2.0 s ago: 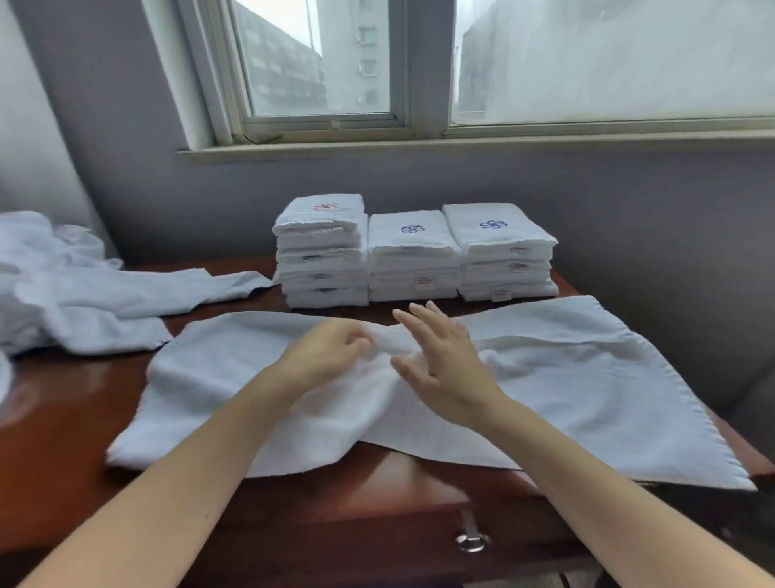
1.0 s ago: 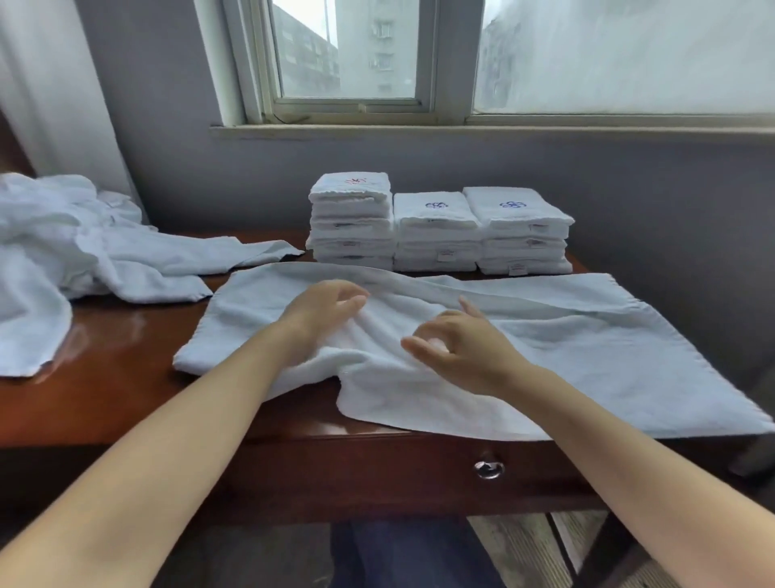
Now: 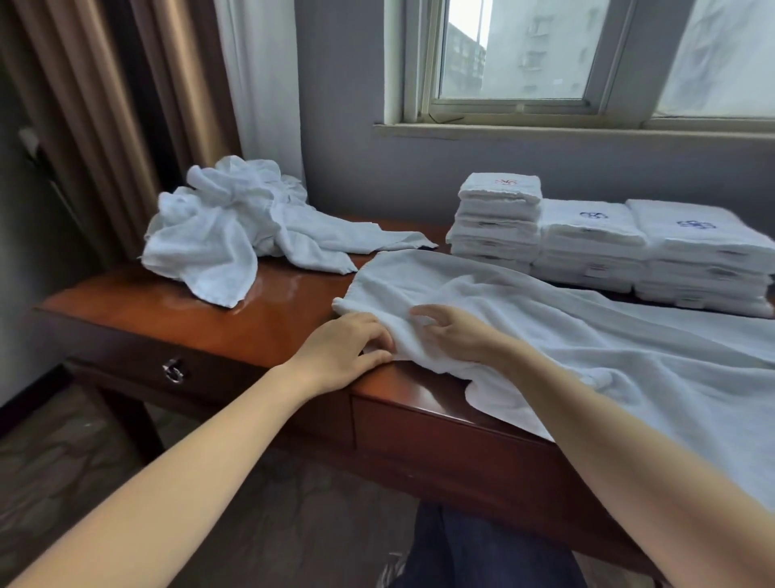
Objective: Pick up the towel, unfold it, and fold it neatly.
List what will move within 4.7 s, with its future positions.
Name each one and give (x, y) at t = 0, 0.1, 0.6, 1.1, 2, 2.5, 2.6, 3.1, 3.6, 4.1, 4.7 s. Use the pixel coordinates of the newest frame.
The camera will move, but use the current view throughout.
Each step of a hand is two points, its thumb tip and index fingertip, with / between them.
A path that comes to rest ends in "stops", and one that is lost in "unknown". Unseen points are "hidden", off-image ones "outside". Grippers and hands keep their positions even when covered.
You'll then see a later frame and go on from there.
white towel with red flower logo: (569, 364) (571, 365) (552, 376) (563, 379) (524, 351) (531, 351) (529, 355) (542, 369) (500, 362) (480, 345) (494, 351)
left hand: (391, 352)/(391, 348) (390, 350)/(386, 350) (348, 303)/(309, 322) (447, 318)/(437, 294) (470, 260)/(486, 242) (446, 228)/(431, 225) (424, 233)/(420, 226) (402, 260)/(379, 284) (353, 263)/(338, 277) (340, 234)/(334, 244) (330, 256)/(337, 245)
right hand: (427, 327)/(409, 311) (423, 324)/(410, 306) (416, 329)/(402, 321) (477, 327)/(475, 305) (526, 258)/(519, 259) (549, 243)/(538, 245) (542, 253)/(531, 255) (480, 298)/(471, 300) (419, 270)/(403, 273) (405, 259)/(414, 271) (421, 280)/(409, 271)

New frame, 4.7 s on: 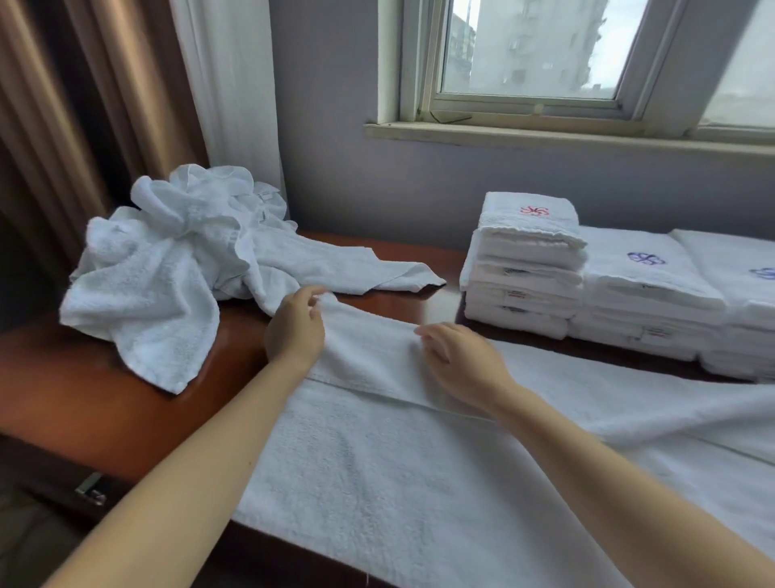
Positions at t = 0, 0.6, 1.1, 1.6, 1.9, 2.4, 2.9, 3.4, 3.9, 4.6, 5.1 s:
white towel with red flower logo: (533, 455) (566, 474) (565, 475) (591, 483) (603, 490) (584, 477) (590, 486) (619, 503) (592, 488) (636, 544) (681, 567)
left hand: (313, 307)/(322, 290) (575, 386)/(582, 368) (713, 464)/(761, 455) (715, 437)/(741, 422) (752, 459)/(745, 466) (708, 445)/(689, 393) outside/(755, 425) (478, 395)/(460, 356) (367, 377)/(380, 354) outside/(365, 535) (330, 518)/(328, 508)
right hand: (432, 345)/(415, 330) (620, 402)/(603, 366) outside outside outside (756, 454)/(746, 414) outside (517, 401)/(509, 361) (429, 400)/(431, 364) outside/(372, 533) (489, 570)/(450, 530)

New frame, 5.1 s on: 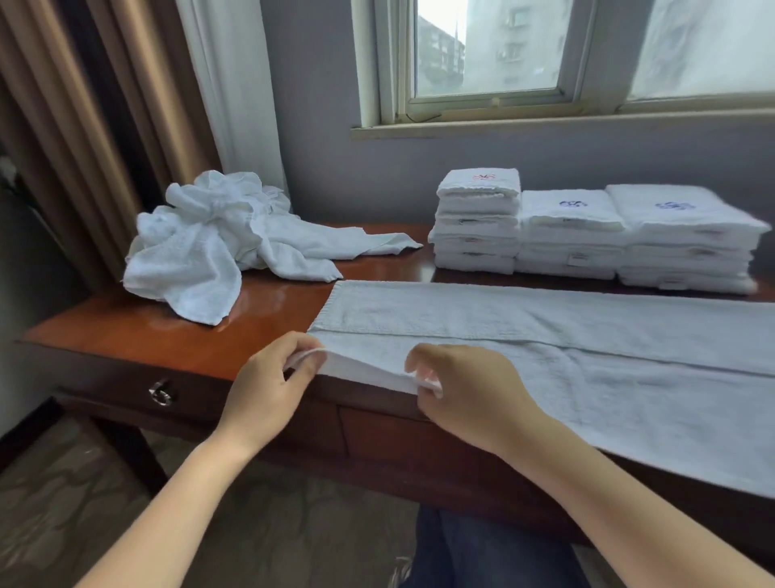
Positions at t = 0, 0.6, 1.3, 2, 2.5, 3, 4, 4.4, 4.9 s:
white towel with red flower logo: (545, 358) (536, 318) (519, 326) (503, 336) (474, 332) (498, 335) (490, 344) (473, 344) (499, 337)
left hand: (323, 354)/(323, 354) (348, 266)/(346, 271) (404, 297)/(402, 279) (357, 302)/(360, 282) (547, 299)/(552, 299) (598, 311)/(592, 317) (597, 313)/(605, 310) (585, 319)/(591, 301) (384, 309)/(387, 292)
right hand: (428, 381)/(404, 363) (446, 255)/(445, 266) (434, 283)/(432, 289) (403, 290)/(399, 282) (592, 336)/(575, 317) (716, 323)/(692, 314) (641, 313)/(647, 298) (639, 308)/(640, 286) (403, 310)/(396, 290)

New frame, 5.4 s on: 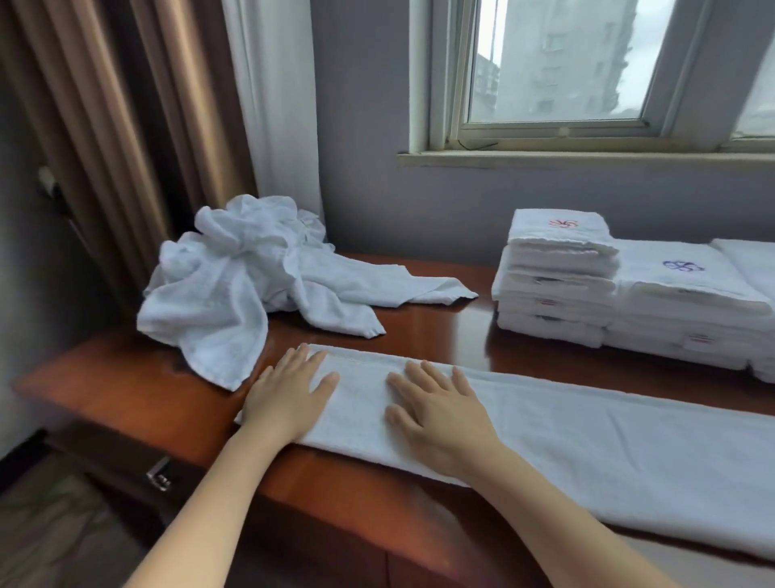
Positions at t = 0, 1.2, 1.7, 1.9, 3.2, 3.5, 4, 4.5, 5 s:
white towel with red flower logo: (569, 443) (639, 460) (724, 473) (699, 469) (575, 436) (568, 434) (574, 432) (528, 424) (486, 411)
left hand: (332, 372)/(321, 345) (440, 328)/(418, 279) (575, 343)/(574, 338) (573, 408)/(549, 368) (721, 432)/(701, 388) (771, 471)/(753, 419) outside (495, 273)/(539, 284) (394, 321)/(419, 367)
right hand: (390, 401)/(389, 373) (464, 322)/(431, 330) (639, 409)/(619, 389) (643, 425)/(665, 358) (758, 444)/(747, 417) outside outside (508, 294)/(549, 236) (401, 351)/(440, 296)

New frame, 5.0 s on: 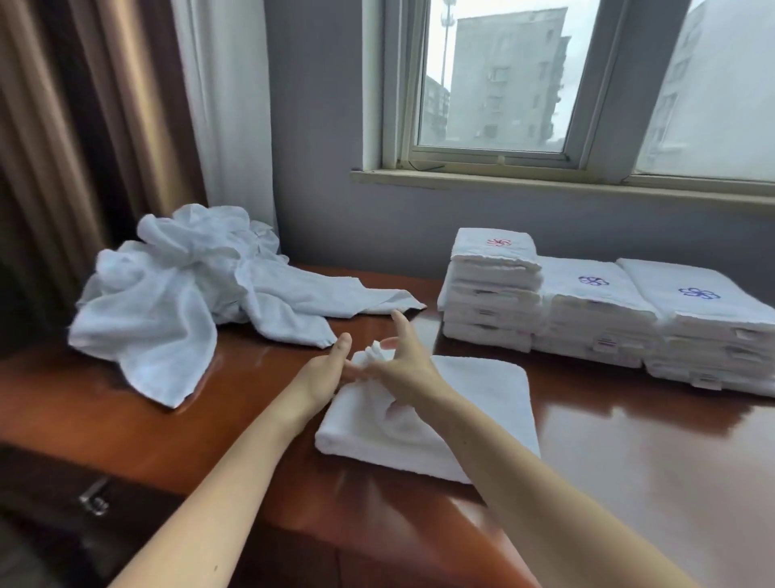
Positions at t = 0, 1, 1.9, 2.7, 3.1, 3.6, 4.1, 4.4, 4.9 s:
white towel with red flower logo: (430, 412) (423, 414) (424, 402) (512, 434) (514, 434) (514, 437) (571, 316) (595, 244) (568, 266)
left hand: (346, 332)/(370, 374) (391, 352)/(409, 332) (401, 371)/(395, 359) (479, 458)/(474, 428) (482, 462)/(491, 409) (486, 483)/(499, 417) (537, 335)/(569, 264) (576, 236)/(597, 184) (556, 251)/(564, 221)
right hand: (352, 360)/(390, 308) (413, 385)/(420, 365) (490, 451)/(467, 448) (609, 456)/(600, 421) (621, 494)/(596, 415) (629, 512)/(590, 429) (707, 370)/(692, 279) (714, 255)/(698, 195) (653, 270)/(637, 230)

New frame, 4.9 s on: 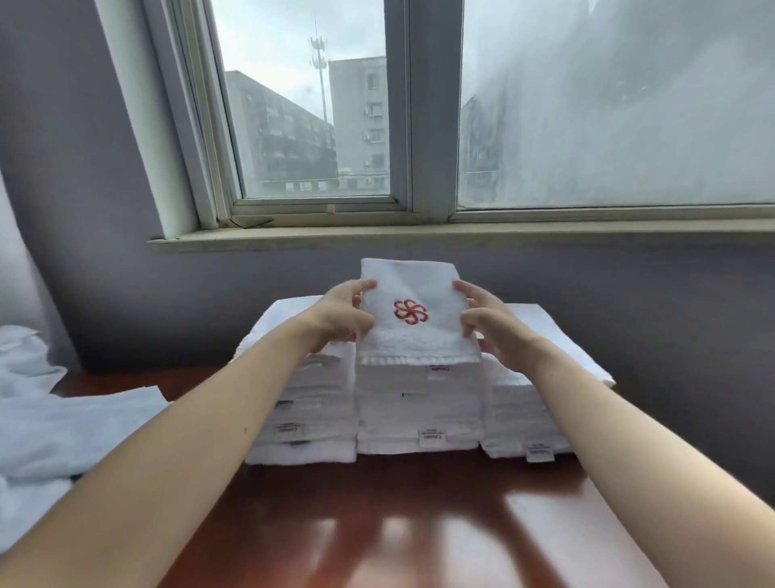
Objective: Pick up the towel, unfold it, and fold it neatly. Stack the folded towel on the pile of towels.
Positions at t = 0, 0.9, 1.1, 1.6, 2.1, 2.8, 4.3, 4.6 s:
white towel: (67, 434) (67, 434) (67, 434) (67, 434) (49, 463) (77, 548) outside outside
left hand: (363, 327)/(374, 285) (246, 400)/(258, 362) (74, 488)/(97, 447) outside outside (105, 553)/(115, 564) outside/(462, 539) outside/(454, 518)
right hand: (465, 332)/(448, 284) (307, 373)/(282, 343) (163, 444)/(124, 416) outside outside (154, 443)/(145, 470) outside outside

